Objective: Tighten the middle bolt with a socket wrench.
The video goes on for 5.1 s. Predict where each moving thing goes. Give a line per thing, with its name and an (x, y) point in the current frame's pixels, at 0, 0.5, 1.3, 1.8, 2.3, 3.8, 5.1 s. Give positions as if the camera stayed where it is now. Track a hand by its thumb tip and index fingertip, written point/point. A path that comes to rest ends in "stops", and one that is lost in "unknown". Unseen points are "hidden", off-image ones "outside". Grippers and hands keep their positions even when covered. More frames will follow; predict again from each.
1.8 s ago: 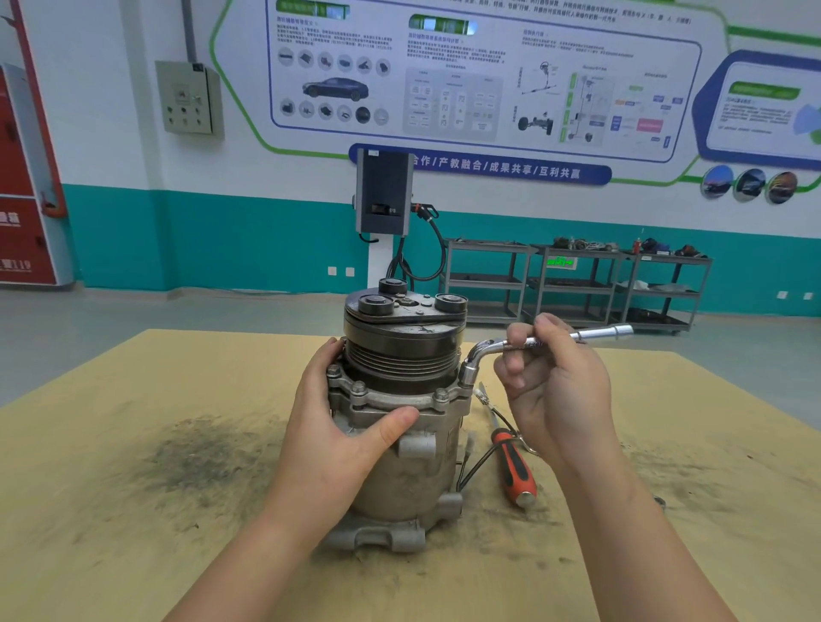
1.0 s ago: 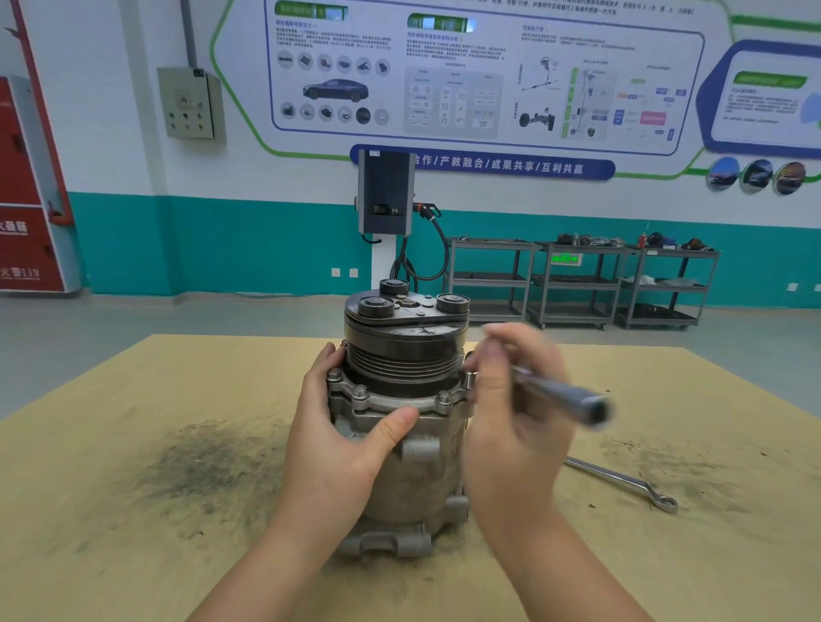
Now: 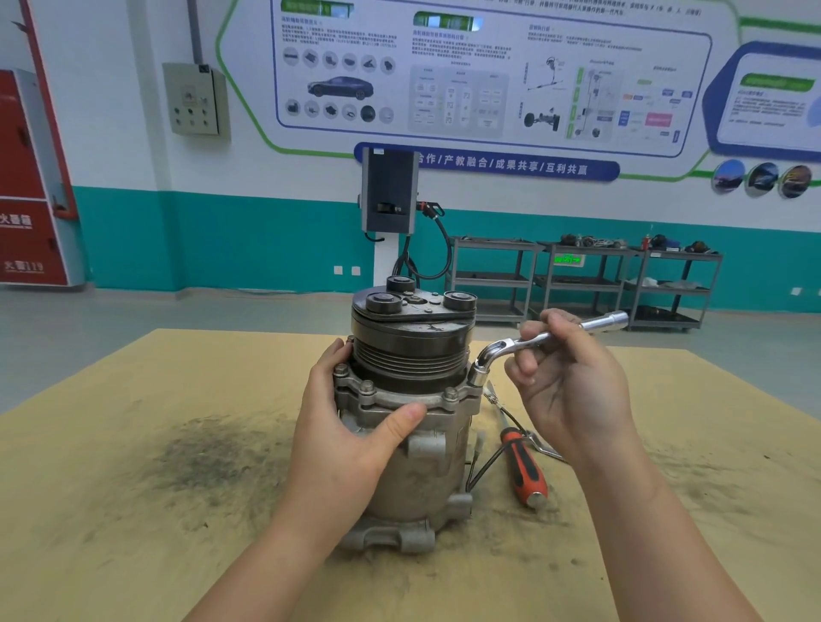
chrome L-shaped socket wrench: (544, 337) (497, 395) (552, 336) (533, 365) (559, 338) (451, 372) (566, 341)
left hand: (424, 416)/(367, 341) (453, 423)/(382, 350) (429, 418)/(363, 339) (425, 415)/(363, 340) (425, 415)/(363, 341) (441, 401)/(360, 346) (428, 428)/(361, 336)
right hand: (545, 318)/(547, 317) (441, 359)/(428, 350) (548, 316)/(563, 316) (520, 335)/(493, 346) (575, 316)/(564, 327) (436, 345)/(422, 360) (549, 331)/(542, 322)

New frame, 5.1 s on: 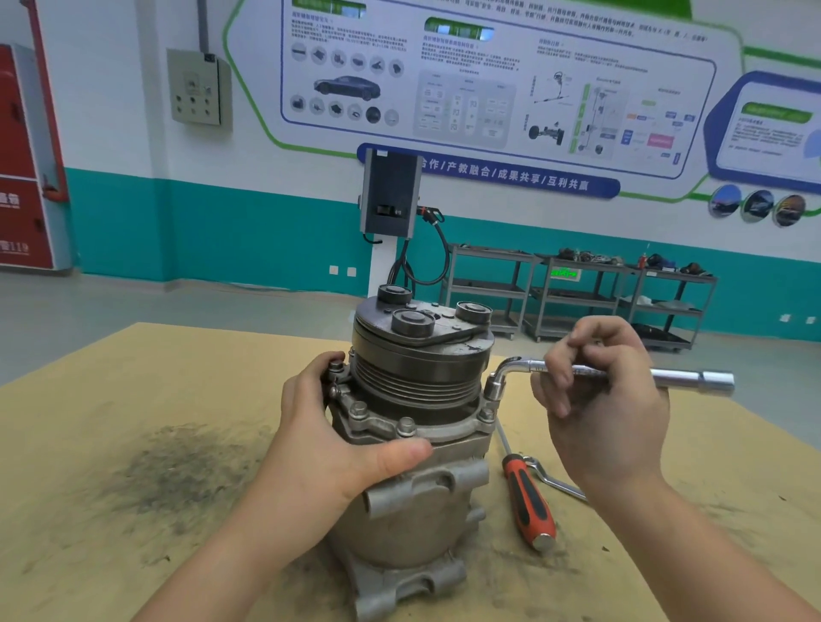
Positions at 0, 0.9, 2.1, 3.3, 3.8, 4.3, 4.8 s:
chrome L-shaped socket wrench: (595, 372) (565, 327) (552, 344) (606, 337) (550, 353) (608, 433) (610, 336)
metal compressor with black pulley: (413, 449) (409, 431) (401, 446) (412, 451) stops
left hand: (436, 469)/(360, 351) (395, 448)/(380, 345) (394, 447)/(350, 351) (433, 446)/(353, 359) stops
right hand: (574, 358)/(570, 348) (561, 298)/(574, 297) (556, 318)/(559, 326) (601, 327)/(615, 307) (555, 336)/(562, 341) (545, 380)/(550, 376) (579, 325)/(605, 297)

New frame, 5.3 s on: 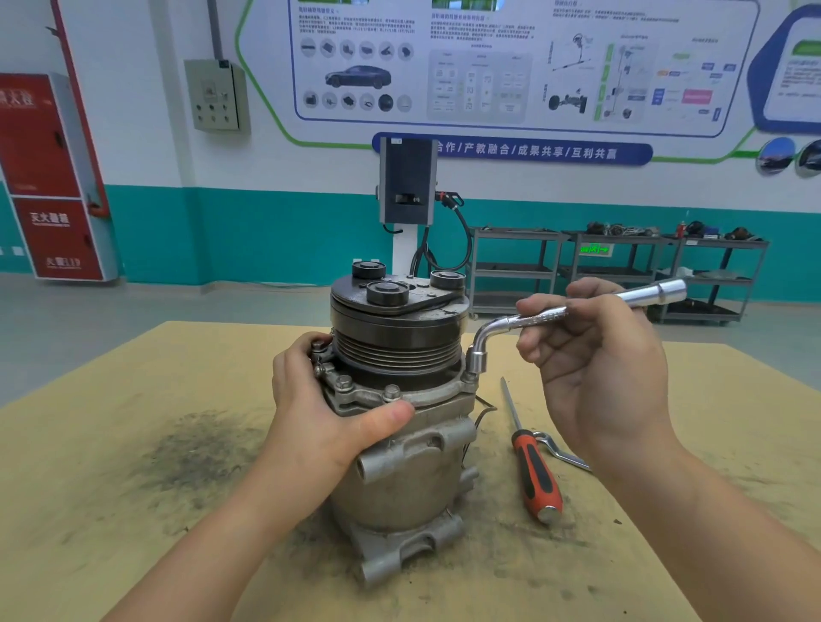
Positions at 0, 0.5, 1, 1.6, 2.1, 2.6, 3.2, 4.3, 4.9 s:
chrome L-shaped socket wrench: (564, 312) (556, 335) (413, 382) (567, 310) (548, 323) (583, 354) (580, 319) (552, 325) (547, 325)
right hand: (562, 308)/(571, 294) (554, 324)/(565, 320) (420, 382)/(410, 361) (565, 290)/(567, 294) (546, 296)/(545, 300) (594, 296)/(552, 322) (561, 261)/(543, 270) (527, 315)/(518, 297) (523, 310)/(521, 291)

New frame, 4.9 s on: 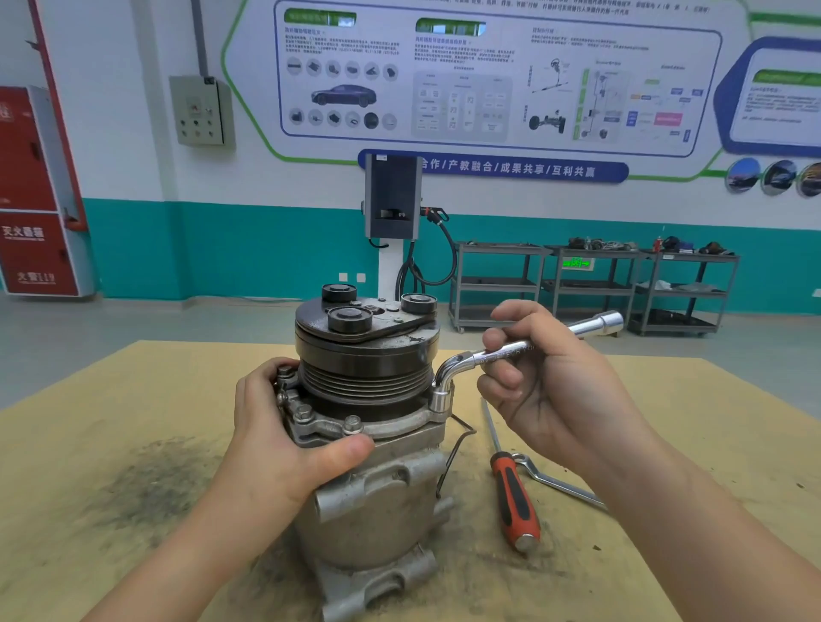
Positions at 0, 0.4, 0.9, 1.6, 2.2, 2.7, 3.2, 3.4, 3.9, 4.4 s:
chrome L-shaped socket wrench: (518, 348) (541, 362) (557, 340) (541, 342) (533, 377) (584, 320) (536, 347) (558, 344) (556, 350) (570, 415)
metal compressor with black pulley: (367, 449) (365, 450) (367, 450) (365, 447) (365, 448) (372, 447) (391, 444) (398, 440) stops
left hand: (363, 456)/(301, 358) (359, 452)/(297, 356) (362, 457)/(317, 361) (356, 452)/(324, 359) (343, 449)/(316, 360) (372, 444)/(305, 353) (446, 436)/(315, 360) (495, 415)/(343, 357) (301, 341)/(319, 356) (343, 385)/(369, 357)
right hand: (494, 332)/(491, 313) (508, 343)/(517, 336) (535, 321)/(535, 307) (514, 330)/(514, 318) (492, 349)/(461, 364) (566, 299)/(570, 287) (509, 330)/(513, 320) (527, 330)/(534, 320) (532, 348)/(543, 335) (533, 348)/(546, 333)

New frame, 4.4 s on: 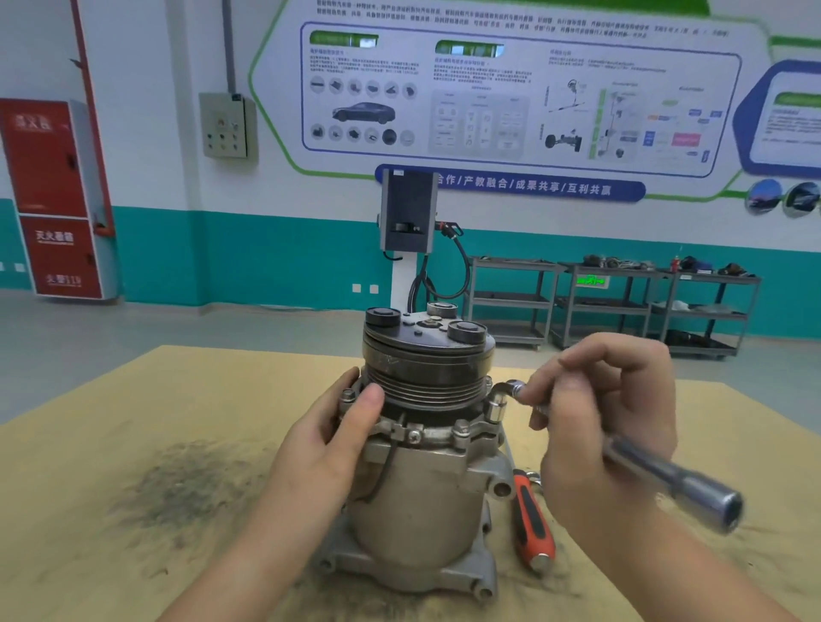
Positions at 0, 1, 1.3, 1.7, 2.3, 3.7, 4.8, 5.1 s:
chrome L-shaped socket wrench: (593, 436) (577, 357) (568, 358) (612, 382) (476, 437) (607, 388) (582, 354) (577, 371)
left hand: (371, 398)/(394, 371) (347, 399)/(369, 364) (347, 398)/(369, 363) (347, 400)/(368, 364) (349, 399)/(376, 366) (412, 466)/(377, 374) (410, 457)/(383, 376) (410, 456)/(384, 374)
right hand: (556, 369)/(571, 356) (573, 347)/(578, 320) (564, 347)/(560, 332) (587, 346)/(597, 341) (456, 394)/(461, 394) (618, 336)/(597, 363) (582, 342)/(584, 331) (569, 349)/(574, 346)

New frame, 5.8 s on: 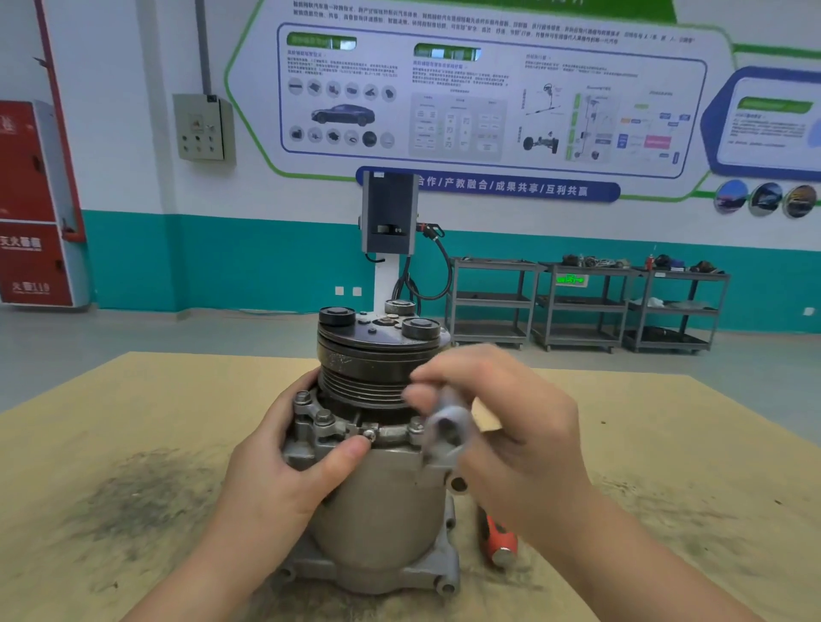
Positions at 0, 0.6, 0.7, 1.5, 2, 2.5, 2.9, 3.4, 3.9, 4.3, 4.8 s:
chrome L-shaped socket wrench: (449, 405) (529, 351) (528, 352) (459, 444) (558, 370) (548, 390) (539, 362) (513, 362) (524, 354) (511, 351) (539, 384)
left hand: (363, 451)/(338, 374) (359, 455)/(340, 377) (358, 455)/(340, 376) (362, 450)/(342, 376) (360, 449)/(340, 374) (360, 449)/(340, 376) (360, 448)/(338, 373) (359, 449)/(337, 373) (359, 447)/(333, 372) (361, 454)/(334, 376) (346, 440)/(307, 363)
right hand: (419, 376)/(407, 369) (531, 334)/(532, 325) (529, 337)/(528, 325) (418, 389)/(416, 409) (569, 314)/(550, 326) (559, 337)/(565, 361) (538, 322)/(546, 304) (558, 324)/(554, 335) (541, 300)/(542, 319) (532, 289)/(512, 312) (567, 327)/(531, 356)

